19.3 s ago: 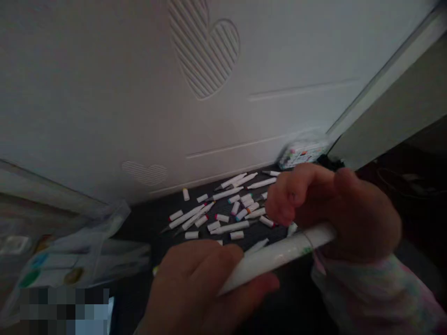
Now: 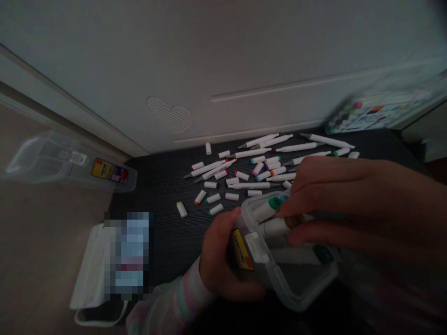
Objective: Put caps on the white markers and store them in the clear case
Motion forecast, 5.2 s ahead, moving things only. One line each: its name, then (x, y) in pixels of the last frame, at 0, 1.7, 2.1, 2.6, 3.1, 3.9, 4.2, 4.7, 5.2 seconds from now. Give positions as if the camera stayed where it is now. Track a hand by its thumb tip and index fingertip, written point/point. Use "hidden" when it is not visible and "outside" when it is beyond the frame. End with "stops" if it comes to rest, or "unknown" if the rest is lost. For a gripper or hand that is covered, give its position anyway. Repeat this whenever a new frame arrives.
clear plastic marker case: (279, 249) (276, 246) (284, 251) (234, 225) (194, 204) (130, 179) (129, 179) (129, 180) (135, 182)
white marker with yellow caps: hidden hidden (290, 225) (231, 199) (195, 182) (127, 182) (122, 184) stops
white marker with blue caps: (282, 199) (282, 199) (255, 192) (216, 181) (178, 171) (97, 189) (94, 190) stops
white marker with brown caps: (281, 225) (292, 233) (262, 218) (229, 202) (205, 191) (135, 186) (131, 185) stops
left hand: (268, 267)/(240, 215) (264, 269)/(239, 214) (271, 277)/(247, 214) unknown
right hand: (296, 238)/(288, 232) (298, 247)/(285, 237) (293, 244)/(283, 233) (304, 201)/(288, 192) (304, 191)/(287, 178) (296, 182)/(279, 174) (294, 184)/(277, 176) (305, 167)/(292, 160) (290, 165)/(286, 165)

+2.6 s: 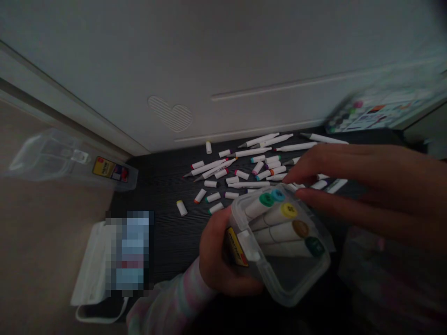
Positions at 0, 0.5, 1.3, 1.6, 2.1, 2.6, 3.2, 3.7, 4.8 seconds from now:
clear plastic marker case: (234, 223) (194, 202) (130, 177) (130, 178) (130, 178) (137, 181) stops
white marker with yellow caps: (230, 196) (195, 180) (127, 180) (123, 182) (122, 182) (122, 181) (122, 181) (122, 181) hidden
white marker with blue caps: (216, 179) (178, 169) (98, 186) (95, 187) (94, 187) (94, 188) (94, 188) (94, 188) hidden
white marker with brown caps: (228, 200) (205, 189) (136, 184) (131, 182) (131, 183) (130, 182) (130, 182) (130, 182) hidden
right hand: (304, 198)/(287, 190) (304, 189)/(287, 176) (296, 180)/(278, 172) (294, 182)/(276, 174) (305, 165)/(292, 159) (290, 164)/(287, 164) (281, 172)/(276, 171) (241, 224)/(239, 222) (329, 215)/(314, 202)

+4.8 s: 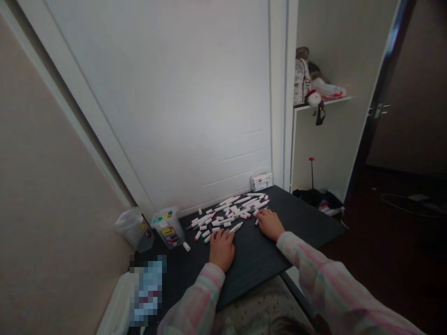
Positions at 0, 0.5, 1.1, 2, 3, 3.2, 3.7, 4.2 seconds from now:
uncapped white marker: (258, 218) (258, 211) (272, 225) (262, 234) (246, 217) (243, 218) (242, 217) hidden
left hand: (230, 242)/(235, 235) (223, 240)/(226, 239) (224, 240)/(226, 238) (225, 242)/(226, 238) (210, 245)/(211, 239) (205, 229)/(206, 225) unknown
right hand: (259, 219)/(255, 218) (256, 215)/(252, 212) (282, 208)/(272, 200) (263, 235)/(264, 219) (249, 206)/(244, 206) stops

